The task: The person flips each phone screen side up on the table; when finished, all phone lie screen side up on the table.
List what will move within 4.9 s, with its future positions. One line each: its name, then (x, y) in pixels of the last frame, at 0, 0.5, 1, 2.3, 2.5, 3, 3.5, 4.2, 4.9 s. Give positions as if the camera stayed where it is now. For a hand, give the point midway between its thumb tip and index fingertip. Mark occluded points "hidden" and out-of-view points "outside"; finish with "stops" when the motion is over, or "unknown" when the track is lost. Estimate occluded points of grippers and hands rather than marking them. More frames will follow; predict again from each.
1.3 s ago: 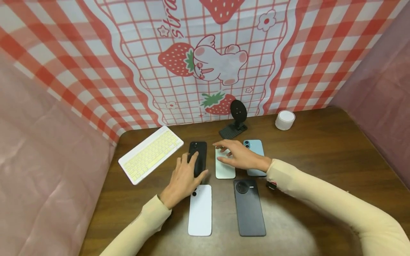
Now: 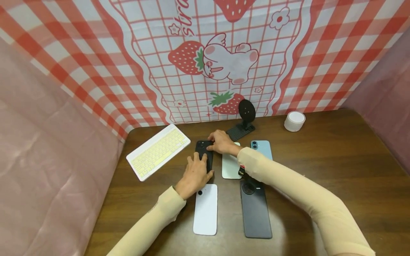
left hand: (209, 161) (209, 161) (205, 159) (193, 157) (193, 158) (193, 160) (195, 162) (203, 157) (231, 163)
right hand: (207, 144) (208, 143) (209, 137) (205, 146) (205, 146) (207, 146) (208, 146) (220, 142) (236, 141)

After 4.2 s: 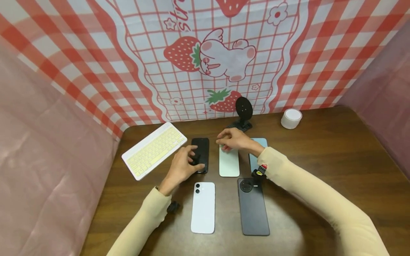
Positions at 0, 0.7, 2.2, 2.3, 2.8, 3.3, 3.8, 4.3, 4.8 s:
left hand: (200, 155) (228, 161) (239, 163) (239, 164) (239, 163) (239, 162) (239, 161) (234, 155) (231, 153)
right hand: (217, 140) (233, 139) (235, 142) (235, 142) (235, 142) (235, 141) (235, 139) (234, 140) (230, 144)

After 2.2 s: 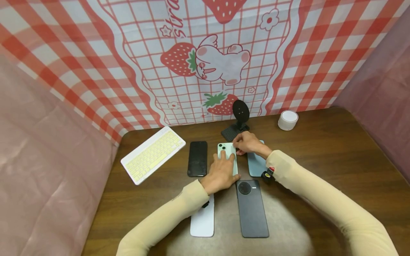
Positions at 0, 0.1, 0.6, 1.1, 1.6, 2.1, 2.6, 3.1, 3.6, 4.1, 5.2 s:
left hand: (237, 165) (237, 166) (237, 165) (237, 164) (237, 162) (232, 157) (228, 155) (223, 153) (219, 156) (217, 157) (219, 160)

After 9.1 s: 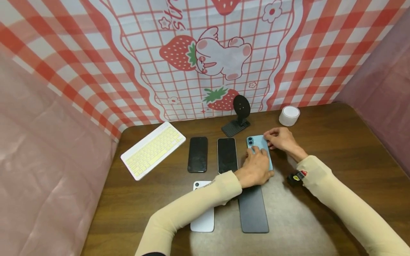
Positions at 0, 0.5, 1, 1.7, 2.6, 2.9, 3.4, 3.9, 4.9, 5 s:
left hand: (268, 161) (269, 157) (268, 154) (261, 150) (253, 155) (252, 156) (253, 158) (254, 156) (213, 179) (211, 185)
right hand: (264, 135) (265, 133) (265, 135) (261, 141) (262, 143) (264, 143) (265, 144) (266, 144) (238, 163) (233, 167)

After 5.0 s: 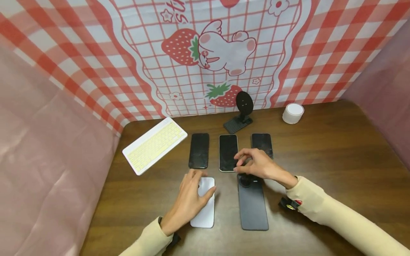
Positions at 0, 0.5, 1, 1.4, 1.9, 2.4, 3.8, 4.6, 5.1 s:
left hand: (212, 182) (211, 198) (211, 203) (210, 203) (210, 203) (209, 202) (199, 199) stops
right hand: (235, 164) (218, 177) (212, 182) (213, 183) (213, 182) (213, 178) (212, 183) stops

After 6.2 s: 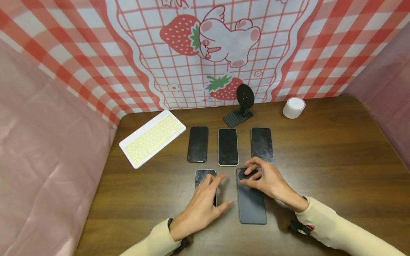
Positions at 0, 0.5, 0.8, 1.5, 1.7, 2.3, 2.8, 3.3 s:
left hand: (228, 188) (246, 193) (251, 194) (260, 205) stops
right hand: (242, 173) (254, 174) (256, 175) (259, 173) stops

